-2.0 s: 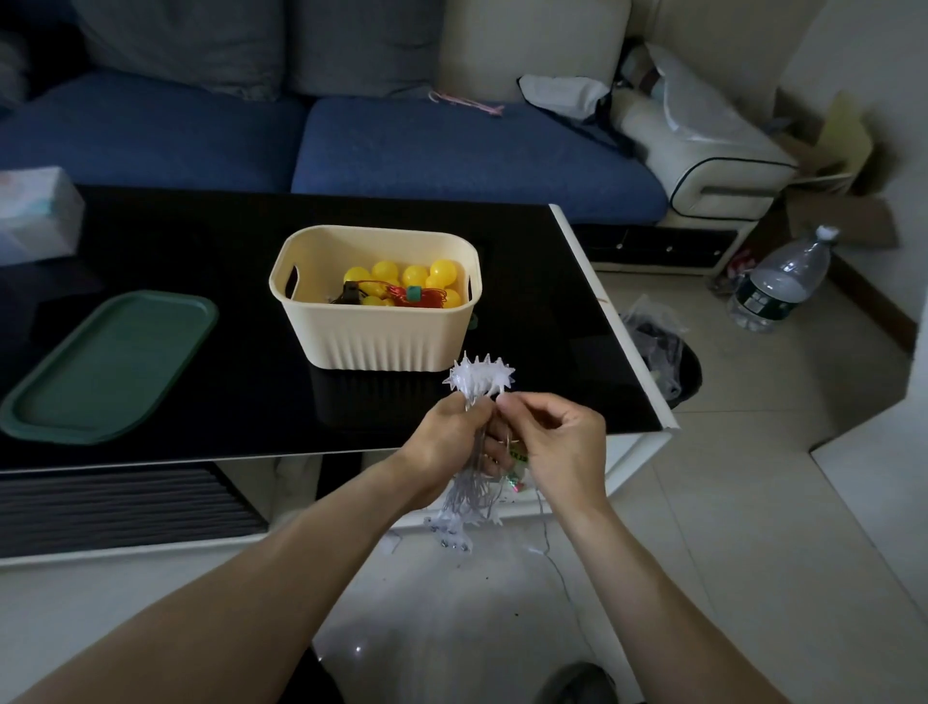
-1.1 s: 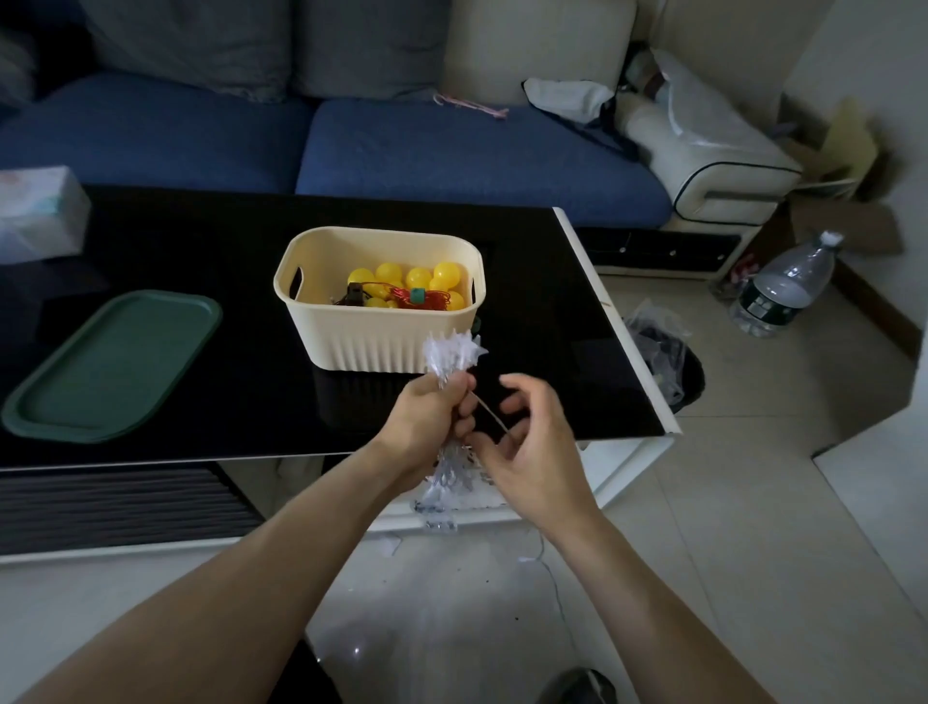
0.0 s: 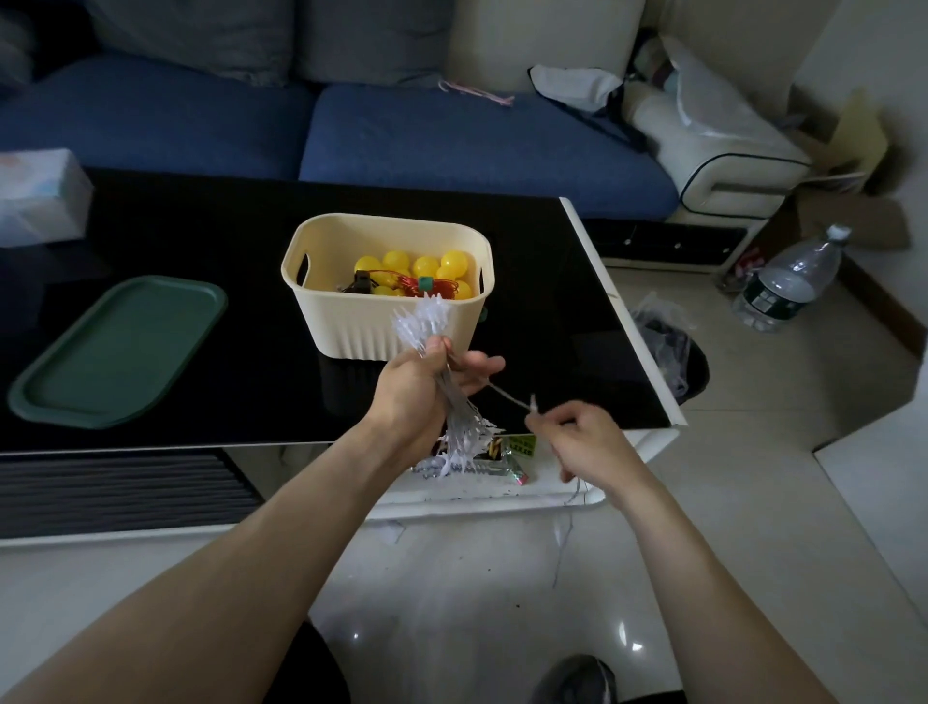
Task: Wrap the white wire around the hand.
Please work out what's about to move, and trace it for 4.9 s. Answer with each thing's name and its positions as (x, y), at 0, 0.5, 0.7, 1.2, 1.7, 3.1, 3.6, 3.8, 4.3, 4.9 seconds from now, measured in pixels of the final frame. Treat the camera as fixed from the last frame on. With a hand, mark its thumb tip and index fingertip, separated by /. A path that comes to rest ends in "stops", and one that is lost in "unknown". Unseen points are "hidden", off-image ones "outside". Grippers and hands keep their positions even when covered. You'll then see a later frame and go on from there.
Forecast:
white star string-light wire: (451, 392) (426, 402) (426, 402) (472, 452) (462, 490) (471, 446) (464, 440) (460, 427) (423, 399) (432, 400)
left hand: (437, 340)/(464, 353) (416, 337)/(429, 348) (425, 346)/(438, 358) (479, 401)/(498, 418) (486, 455)/(496, 480) (485, 398)/(503, 436) (475, 383)/(492, 414) (456, 367)/(477, 391) (405, 331)/(417, 349) (401, 338)/(424, 364)
right hand: (525, 416)/(536, 426) (585, 435)/(580, 428) (569, 421)/(570, 434) (516, 452)/(502, 452) (481, 491)/(514, 468) (492, 405)/(498, 408) (472, 423)/(482, 395) (482, 424)/(505, 410) (512, 449)/(508, 462) (518, 436)/(497, 457)

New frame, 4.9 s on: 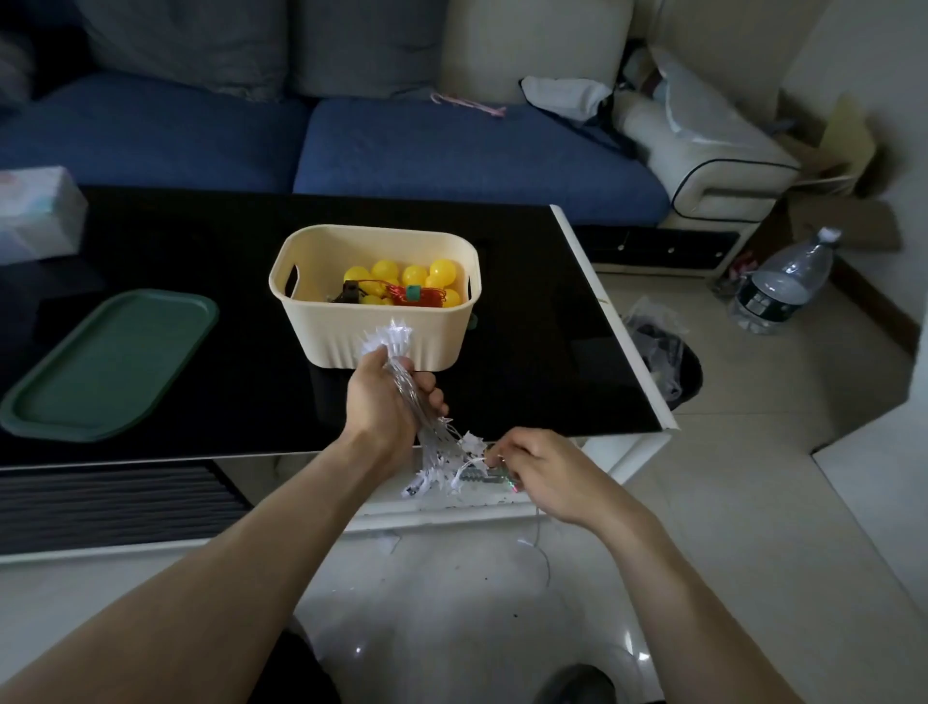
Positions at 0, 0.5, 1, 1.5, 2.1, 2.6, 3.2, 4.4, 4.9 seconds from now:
white star string-light wire: (419, 408) (454, 461) (441, 474) (431, 449) (468, 453) (475, 453) (458, 427) (443, 417) (391, 416)
left hand: (388, 347)/(411, 372) (465, 411)/(486, 437) (464, 430)/(467, 450) (445, 393)/(451, 410) (491, 407)/(492, 449) (496, 401)/(500, 454) (466, 374)/(478, 403) (434, 346)/(455, 369) (378, 341)/(395, 360)
right hand: (506, 443)/(485, 465) (460, 477)/(490, 465) (467, 483)/(497, 480) (500, 470)/(500, 465) (497, 420)/(492, 432) (497, 414)/(502, 417) (493, 471)/(494, 461) (495, 471)/(512, 480) (515, 498)/(531, 503)

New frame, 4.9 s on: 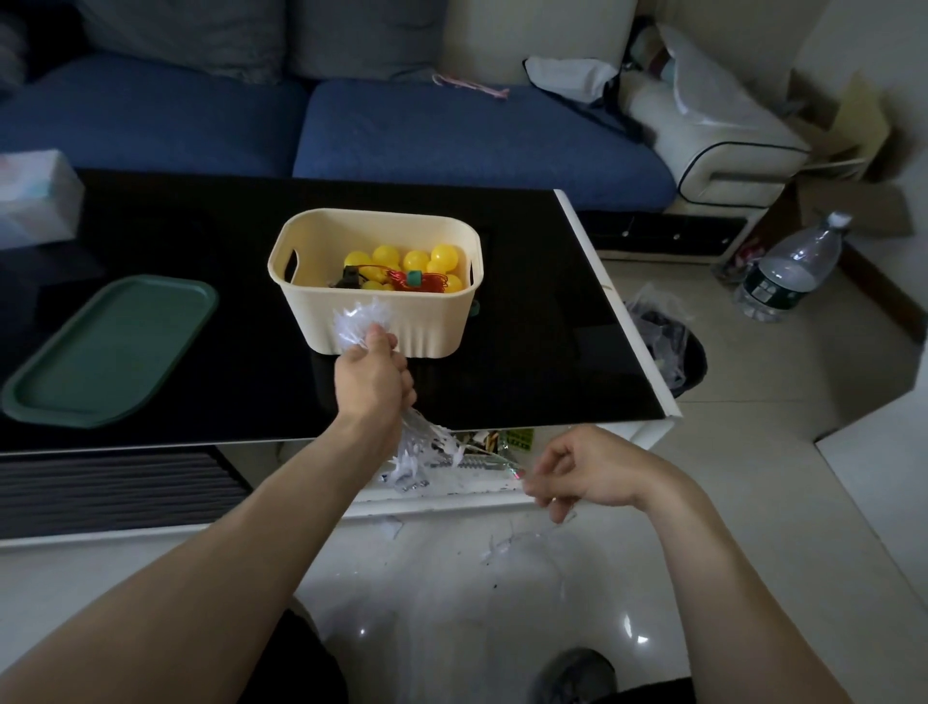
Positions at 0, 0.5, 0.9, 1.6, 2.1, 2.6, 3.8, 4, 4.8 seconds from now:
white star string-light wire: (392, 402) (391, 406) (415, 408) (451, 458) (433, 434) (439, 429) (435, 398) (429, 395) (422, 403)
left hand: (377, 327)/(395, 346) (379, 332)/(399, 349) (428, 363)/(430, 367) (474, 430)/(486, 456) (460, 391)/(455, 418) (463, 377)/(461, 408) (422, 337)/(442, 352) (420, 337)/(430, 353) (420, 346)/(436, 362)
right hand: (516, 484)/(532, 489) (515, 428)/(512, 433) (468, 445)/(477, 465) (464, 459)/(492, 450) (497, 439)/(517, 481) (483, 404)/(476, 392) (456, 468)/(476, 462) (470, 471)/(477, 457) (484, 443)/(493, 450)

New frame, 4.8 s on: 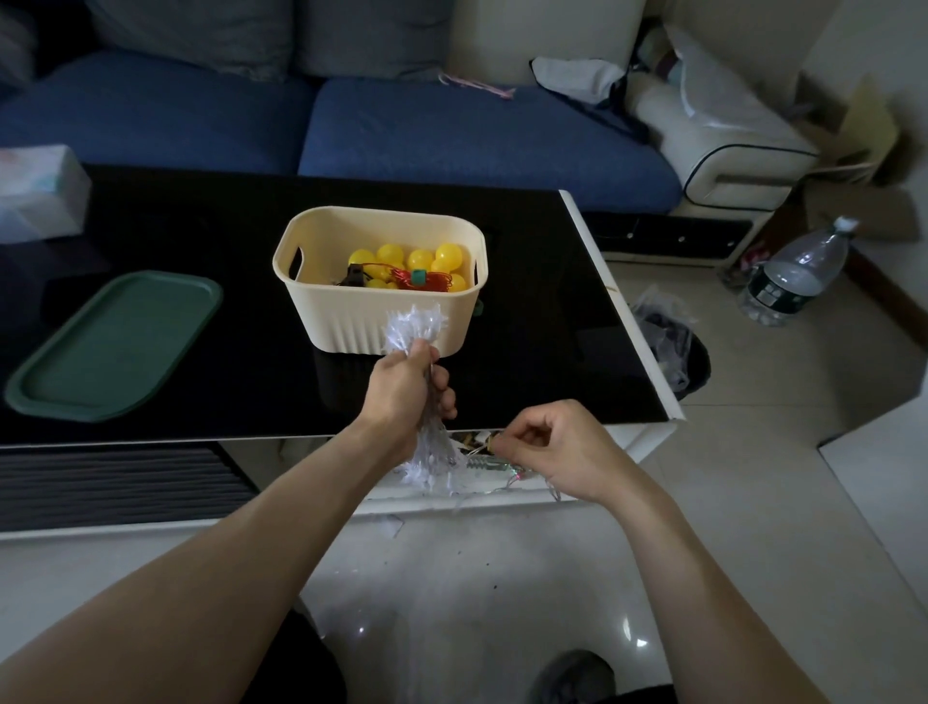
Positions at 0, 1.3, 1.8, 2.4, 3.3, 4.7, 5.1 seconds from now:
white star string-light wire: (425, 402) (441, 455) (426, 446) (428, 449) (449, 430) stops
left hand: (424, 345)/(440, 361) (454, 412)/(463, 426) (446, 400)/(450, 410) (453, 405)/(455, 417) (474, 382)/(471, 413) (479, 381)/(484, 409) (484, 394)/(475, 420)
right hand: (486, 443)/(495, 450) (436, 480)/(483, 438) (531, 400)/(533, 410) (583, 389)/(564, 399) (524, 414)/(511, 412) (483, 380)/(503, 400) (477, 398)/(475, 423)

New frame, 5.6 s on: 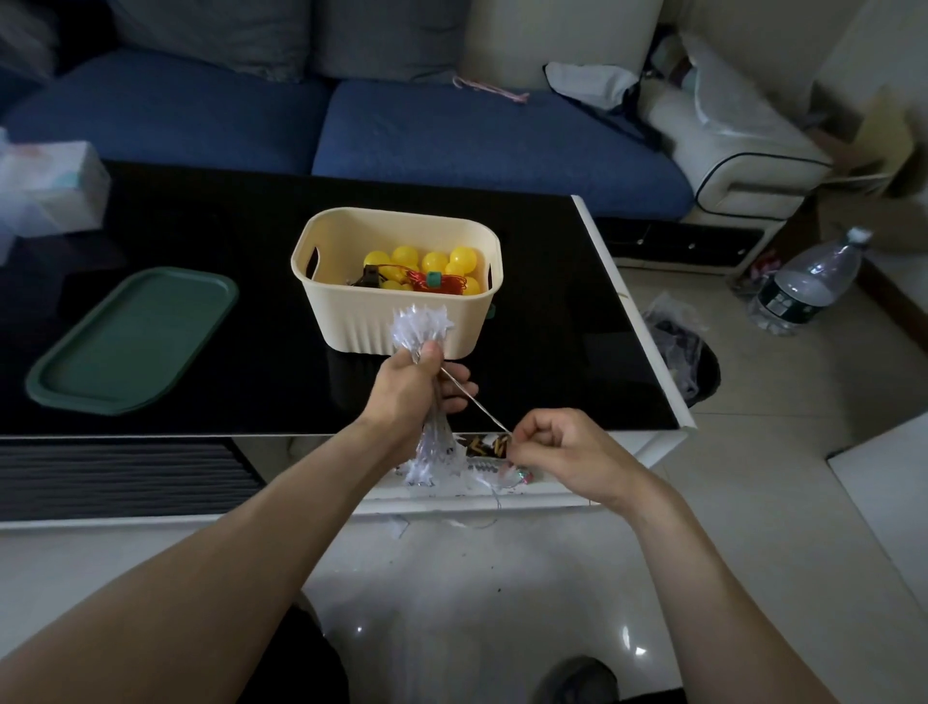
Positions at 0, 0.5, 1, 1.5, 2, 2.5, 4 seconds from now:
white star string-light wire: (431, 401) (407, 403) (443, 429) (448, 441) (447, 418) (455, 435) (458, 412)
left hand: (431, 343)/(450, 359) (396, 332)/(408, 349) (453, 381)/(470, 404) (474, 391)/(478, 427) (468, 368)/(472, 397) (478, 389)/(486, 426) (458, 348)/(487, 364)
right hand: (501, 454)/(507, 454) (545, 431)/(551, 446) (464, 441)/(477, 437) (473, 414)/(509, 401) (488, 413)/(477, 427) (488, 397)/(480, 404) (439, 459)/(446, 412)

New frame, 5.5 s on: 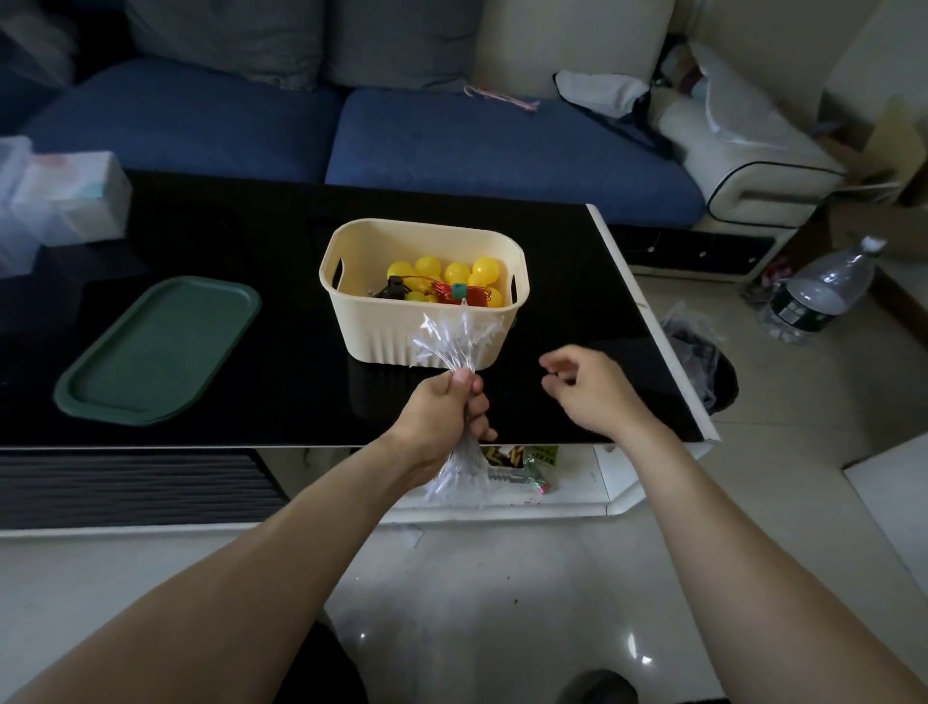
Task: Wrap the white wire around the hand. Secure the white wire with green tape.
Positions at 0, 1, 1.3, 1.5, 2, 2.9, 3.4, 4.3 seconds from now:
white star string-light wire: (461, 409) (445, 442) (471, 461) (470, 459) (466, 467) (470, 452) (465, 447) (470, 458)
green tape: hidden (518, 418) (518, 422) (527, 425) (529, 416) (517, 410) (535, 419) (568, 435)
left hand: (463, 370)/(478, 393) (461, 388)/(471, 411) (485, 401)/(502, 439) (491, 408)/(495, 437) (521, 401)/(504, 436) (504, 400)/(504, 426) (536, 417)/(507, 432) (518, 453)/(495, 461)
right hand: (544, 380)/(537, 359) (518, 417)/(512, 404) (530, 418)/(505, 406) (539, 420)/(515, 408) (534, 417)/(510, 398) (520, 423)/(523, 414) (519, 421)/(511, 420) (512, 443)/(533, 449)

